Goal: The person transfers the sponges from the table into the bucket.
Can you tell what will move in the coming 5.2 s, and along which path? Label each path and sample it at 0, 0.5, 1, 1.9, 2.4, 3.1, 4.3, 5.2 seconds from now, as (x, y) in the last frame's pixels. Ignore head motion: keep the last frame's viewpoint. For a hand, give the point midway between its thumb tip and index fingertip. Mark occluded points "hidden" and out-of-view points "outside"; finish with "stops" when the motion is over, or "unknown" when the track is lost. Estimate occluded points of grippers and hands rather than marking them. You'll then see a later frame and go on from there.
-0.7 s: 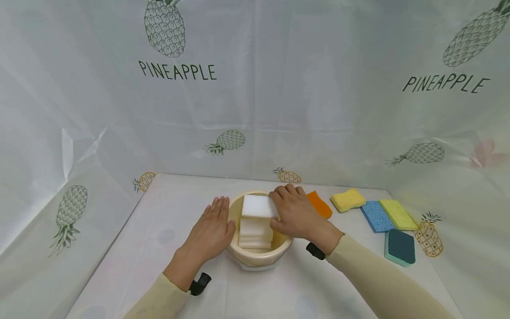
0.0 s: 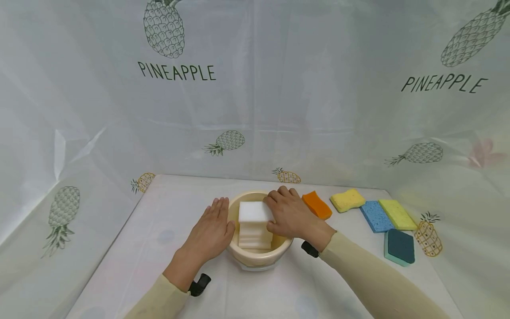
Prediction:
white sponge: (255, 213) (256, 223) stops
right hand: (268, 214) (268, 215) (270, 212) (301, 199) (333, 202) (340, 208) (406, 255) (400, 257)

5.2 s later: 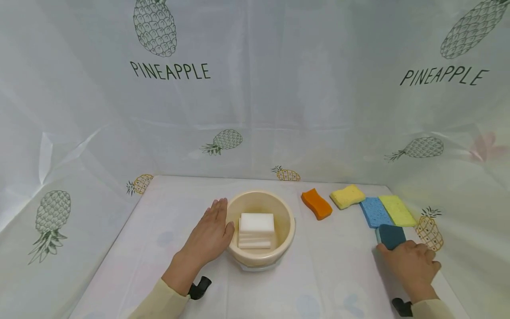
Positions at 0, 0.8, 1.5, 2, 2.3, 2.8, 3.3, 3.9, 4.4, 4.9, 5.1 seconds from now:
dark green scouring sponge: (392, 238) (341, 228) (270, 211) (256, 226) (256, 227) (253, 249) stops
right hand: (401, 254) (354, 238) (282, 213) (264, 228) (263, 229) (262, 230) (266, 229) (285, 210) (329, 187) (354, 188) (363, 189)

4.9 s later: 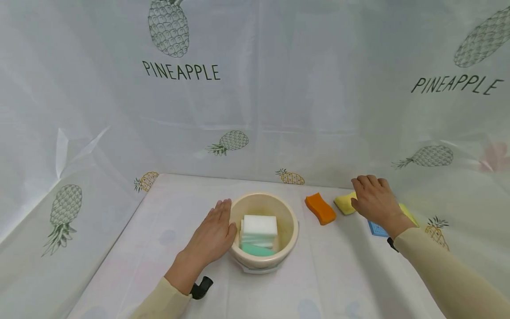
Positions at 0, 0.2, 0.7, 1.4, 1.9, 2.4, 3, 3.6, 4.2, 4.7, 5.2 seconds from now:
yellow wavy sponge: (347, 203) (347, 203) (347, 203) (347, 202) (352, 200) (346, 191) (298, 187) (263, 214) (261, 219) (259, 222) (260, 223)
right hand: (361, 194) (369, 195) (370, 201) (360, 200) (368, 202) (362, 197) (313, 196) (276, 219) (271, 223) (270, 222) (283, 210)

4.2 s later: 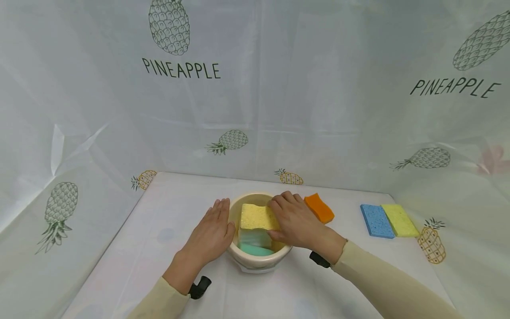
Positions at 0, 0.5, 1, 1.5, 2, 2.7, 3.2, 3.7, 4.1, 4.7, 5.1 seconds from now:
right hand: (270, 222) (268, 221) (281, 210) (318, 191) (329, 197) (330, 208) (328, 215) (328, 218) (328, 219) (330, 218) (330, 213)

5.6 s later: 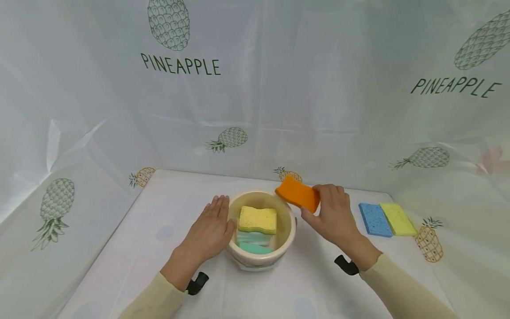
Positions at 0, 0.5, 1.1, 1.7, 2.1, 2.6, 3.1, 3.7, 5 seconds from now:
orange sponge: (299, 194) (264, 230) (258, 236) stops
right hand: (312, 202) (278, 231) (268, 236) (269, 242) (271, 244) (274, 228) (285, 218) (312, 203) (371, 227)

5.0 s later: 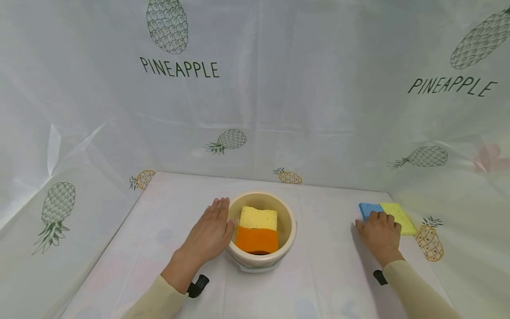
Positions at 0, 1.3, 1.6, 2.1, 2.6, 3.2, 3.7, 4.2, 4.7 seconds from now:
blue sponge: (372, 212) (373, 215) (369, 215) (350, 212) (327, 203) (296, 195) (270, 210) (261, 221) (262, 221)
right hand: (371, 227) (383, 230) (379, 229) (360, 226) (340, 214) (308, 203) (278, 216) (267, 224) (266, 224)

